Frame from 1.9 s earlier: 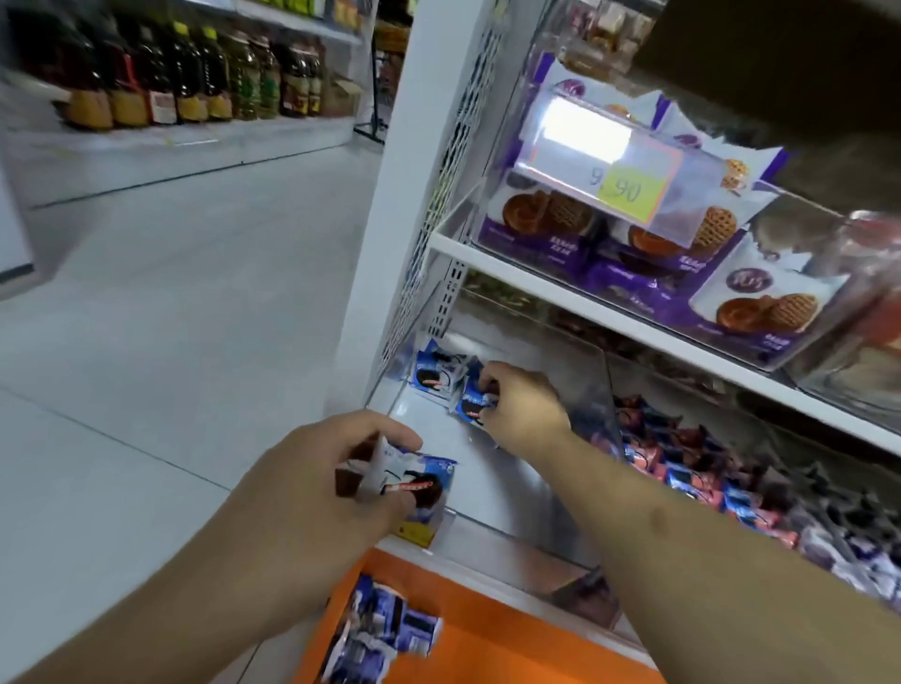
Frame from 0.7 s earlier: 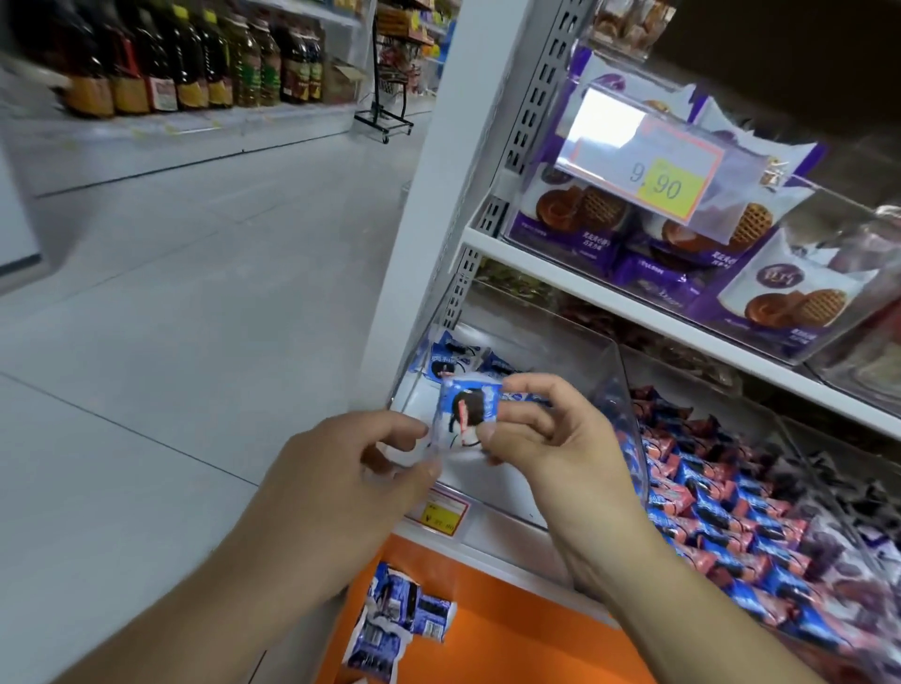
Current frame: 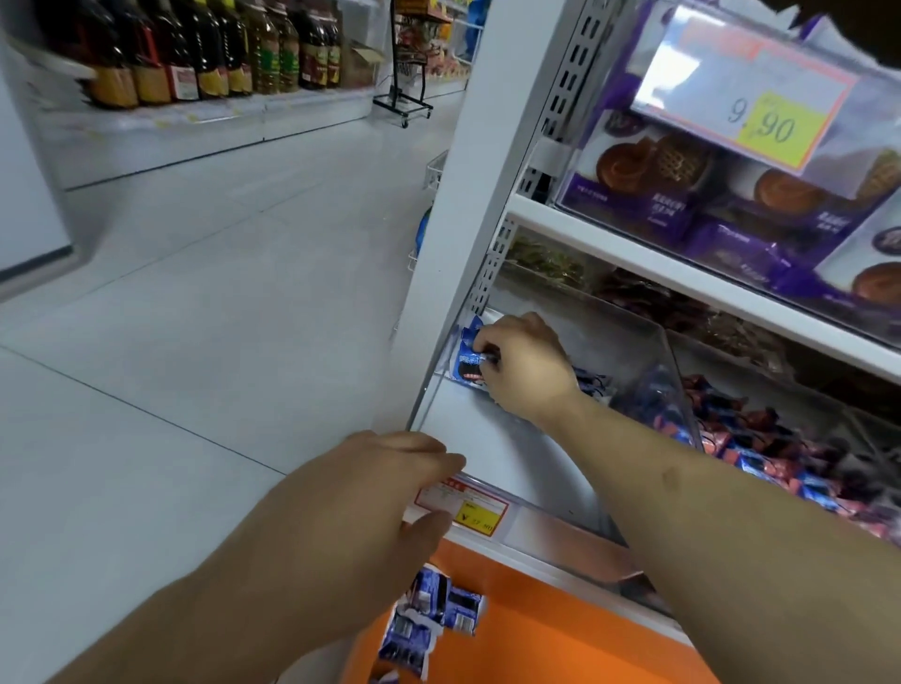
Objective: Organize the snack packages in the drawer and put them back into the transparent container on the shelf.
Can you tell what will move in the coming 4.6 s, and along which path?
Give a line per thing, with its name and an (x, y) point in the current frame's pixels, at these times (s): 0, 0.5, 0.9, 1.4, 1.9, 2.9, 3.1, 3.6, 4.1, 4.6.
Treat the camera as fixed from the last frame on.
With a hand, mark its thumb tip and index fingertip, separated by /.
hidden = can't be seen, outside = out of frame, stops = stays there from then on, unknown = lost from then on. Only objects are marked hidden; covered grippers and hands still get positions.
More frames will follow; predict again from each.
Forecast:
blue and white cookie packet: hidden hidden hidden (416, 668) outside outside (895, 678) (777, 625) (523, 406) (466, 375)
blue and white cookie packet: (462, 609) (462, 609) (432, 612) (463, 648) (535, 666) (817, 661) (816, 671) (617, 559) (437, 506) (433, 484)
left hand: (448, 509)/(470, 436) (455, 611)/(477, 552) outside/(403, 577) outside/(399, 586) (466, 679)/(438, 649) outside outside/(820, 597) (637, 637)/(627, 503) (448, 514)/(459, 478) (435, 479)/(427, 453)
right hand: (496, 360)/(480, 350) (546, 548)/(519, 533) (416, 666)/(433, 570) (458, 666)/(448, 637) outside/(509, 643) outside/(859, 618) outside/(851, 634) (803, 651)/(783, 599) (544, 417)/(551, 400) (488, 381)/(485, 365)

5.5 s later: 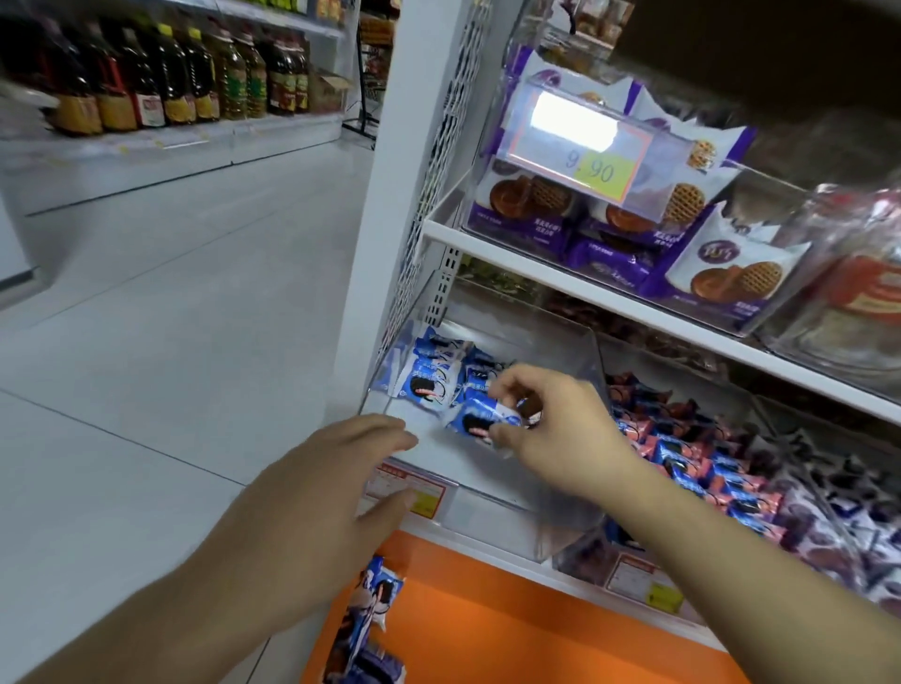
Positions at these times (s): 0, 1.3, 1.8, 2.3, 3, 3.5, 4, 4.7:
blue and white cookie packet: hidden hidden (354, 646) (394, 623) (532, 565) (547, 531) (543, 510) (545, 442)
blue and white cookie packet: hidden hidden hidden (439, 662) (600, 598) (658, 547) (643, 535) (695, 494)
left hand: (423, 484)/(432, 417) (333, 683)/(379, 552) outside/(359, 569) (403, 624)/(383, 565) (551, 593)/(550, 539) (559, 549)/(550, 499) (572, 525)/(543, 476) (540, 443)/(545, 429)
right hand: (494, 435)/(495, 406) (412, 656)/(396, 612) (368, 681)/(362, 617) (429, 680)/(416, 611) (635, 603)/(590, 563) (674, 576)/(674, 497) (662, 555)/(662, 469) (700, 502)/(718, 430)

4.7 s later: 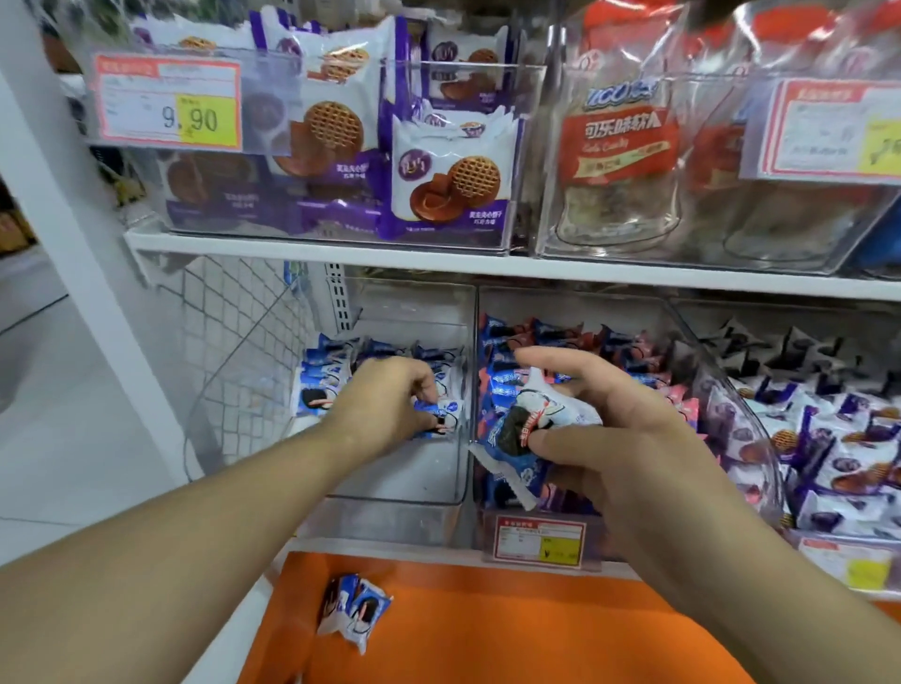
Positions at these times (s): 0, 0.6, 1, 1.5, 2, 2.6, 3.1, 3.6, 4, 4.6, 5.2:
blue and white cookie packet: (529, 433) (516, 429) (456, 443) (431, 422) (433, 425) (424, 425) stops
blue and white cookie packet: (366, 612) (366, 612) (366, 612) (366, 612) (366, 612) (366, 612) (347, 616) (382, 658) (364, 669) outside (390, 516)
blue and white cookie packet: (338, 602) (338, 602) (338, 602) (338, 602) (338, 602) (338, 602) (330, 611) (351, 659) (272, 650) (296, 586) (177, 541)
left hand: (434, 420)/(429, 404) (425, 375)/(441, 366) (438, 455)/(440, 415) (426, 426)/(428, 410) (432, 431)/(434, 403) (263, 677)/(286, 629) unknown
right hand: (530, 442)/(521, 358) (519, 442)/(519, 359) (471, 464)/(466, 387) (477, 468)/(455, 397) (478, 479)/(454, 402) outside/(323, 662) (329, 648)/(333, 579) outside/(344, 632) outside/(345, 525) outside/(396, 671) (383, 531)/(397, 471)

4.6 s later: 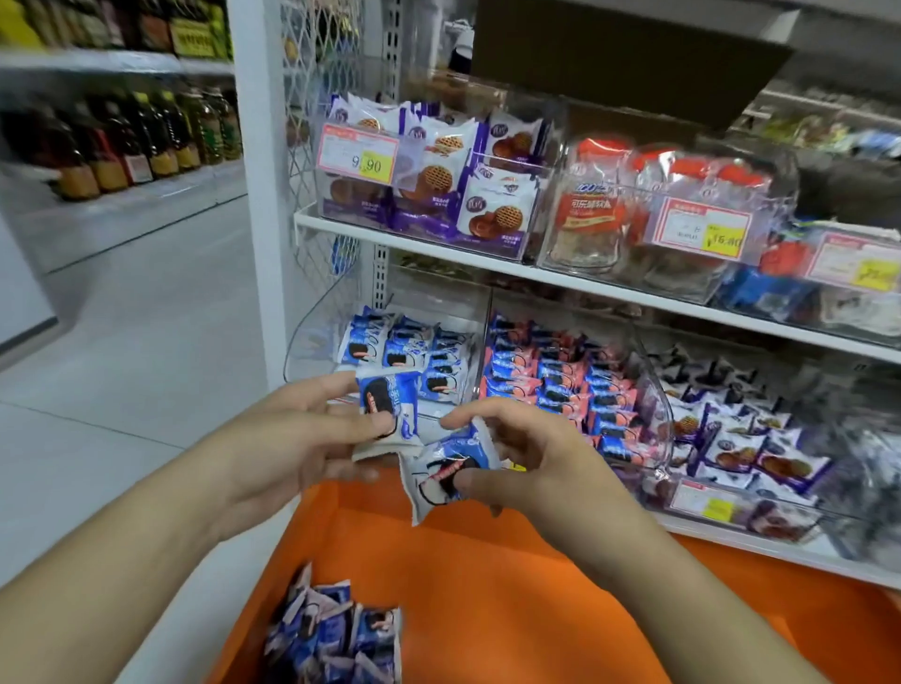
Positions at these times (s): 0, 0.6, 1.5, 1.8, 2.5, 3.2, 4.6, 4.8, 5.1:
blue and white cookie packet: (450, 471) (430, 405) (351, 358) stops
blue and white cookie packet: (387, 409) (296, 397) (294, 392) (300, 380) (377, 343) (383, 368) stops
blue and white cookie packet: hidden hidden hidden hidden hidden hidden (352, 548) (361, 480) (391, 447)
blue and white cookie packet: hidden hidden hidden hidden hidden hidden (371, 560) (377, 500) (444, 439)
left hand: (390, 424)/(406, 395) (304, 410)/(297, 391) (298, 401)/(292, 379) (303, 383)/(303, 361) (324, 422)/(338, 356) (317, 440)/(344, 369) unknown
right hand: (452, 483)/(445, 428) (423, 409)/(435, 379) (364, 354)/(353, 341) (338, 357)/(318, 341) (394, 347)/(391, 333) (395, 363)/(395, 345) (361, 554)/(370, 530) (371, 493)/(378, 465) (448, 436)/(451, 434)

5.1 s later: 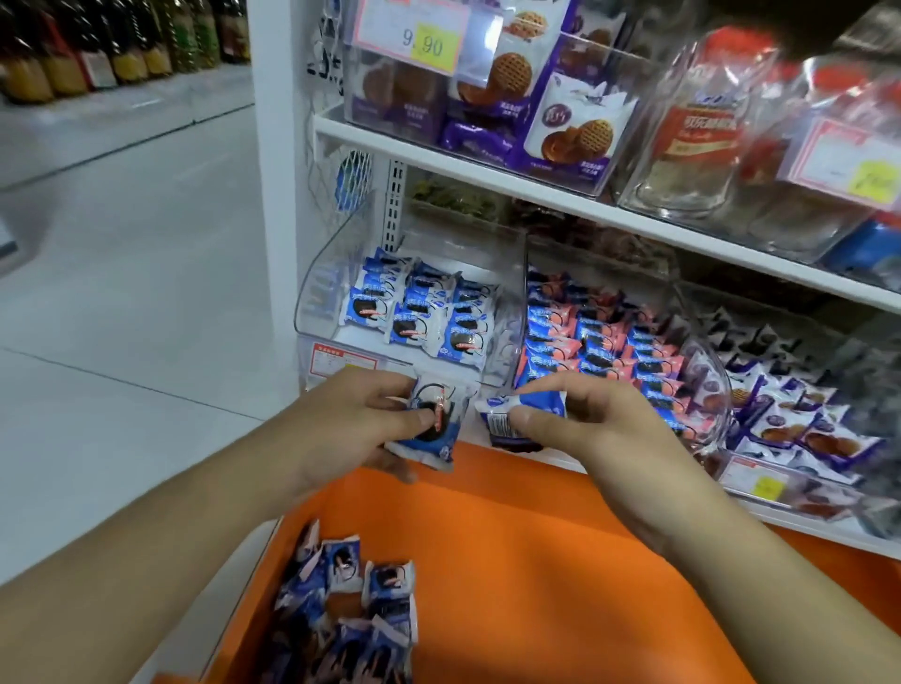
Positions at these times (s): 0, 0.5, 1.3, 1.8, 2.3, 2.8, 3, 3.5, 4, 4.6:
blue and white cookie packet: (432, 416) (469, 347) (415, 343) (307, 352) (302, 342) (324, 341) (336, 334) (403, 326) (403, 332) (411, 332)
blue and white cookie packet: (521, 417) (516, 372) (495, 385) (406, 308) (355, 314) stops
left hand: (436, 421)/(445, 411) (488, 387)/(474, 361) (421, 370)/(412, 316) (309, 372)/(306, 339) (298, 361)/(299, 321) (313, 358)/(305, 323) (323, 347)/(320, 311) (333, 377)/(349, 309) (334, 379)/(353, 318) (327, 483)/(345, 454)
right hand: (510, 410)/(511, 407) (512, 396)/(515, 339) (499, 392)/(504, 324) (409, 315)/(419, 298) (376, 316)/(364, 307) (368, 286)/(348, 274) (350, 341)/(340, 318) (426, 326)/(416, 319) (419, 335)/(413, 322) (381, 475)/(371, 463)

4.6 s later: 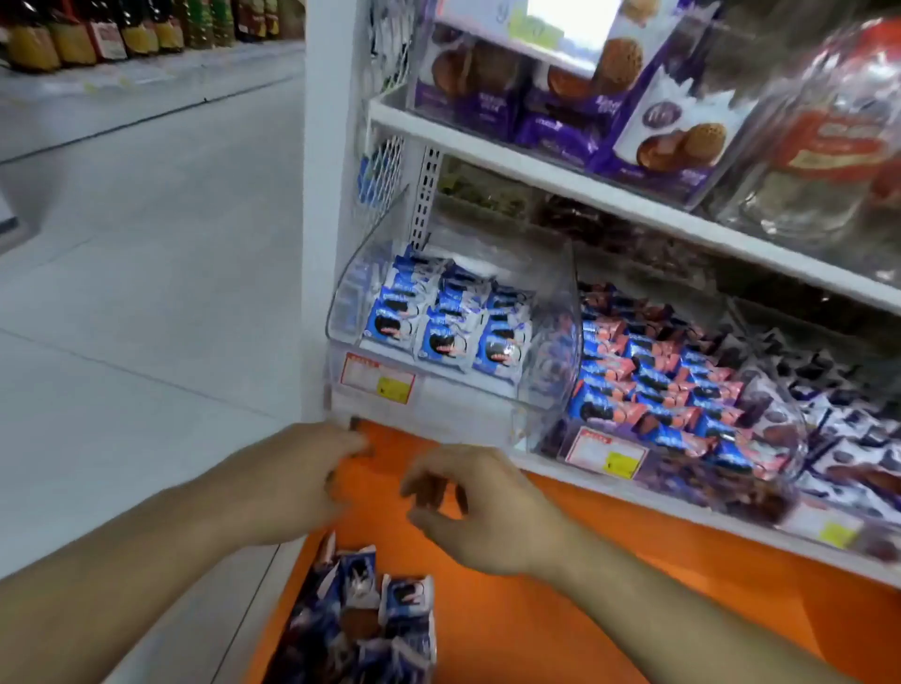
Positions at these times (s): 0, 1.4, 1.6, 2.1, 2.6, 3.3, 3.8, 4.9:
blue and white cookie packet: hidden (356, 599) (373, 597) (360, 515) (355, 502) (437, 424) (506, 370) (564, 367)
blue and white cookie packet: hidden hidden (398, 606) (398, 606) (406, 608) (568, 505) (648, 422) (667, 368)
blue and white cookie packet: hidden (346, 553) (372, 530) stops
left hand: (358, 514)/(377, 480) (312, 592)/(342, 480) (327, 576)/(348, 488) (376, 533)/(366, 480) (381, 508)/(371, 488) (457, 428)/(442, 377) (515, 384)/(501, 346) (556, 307)/(572, 305)
right hand: (419, 509)/(409, 495) (364, 576)/(366, 562) (394, 567)/(390, 563) (412, 542)/(401, 495) (409, 612)/(411, 581) (549, 513)/(548, 467) (604, 437)/(611, 386) (623, 386)/(649, 364)

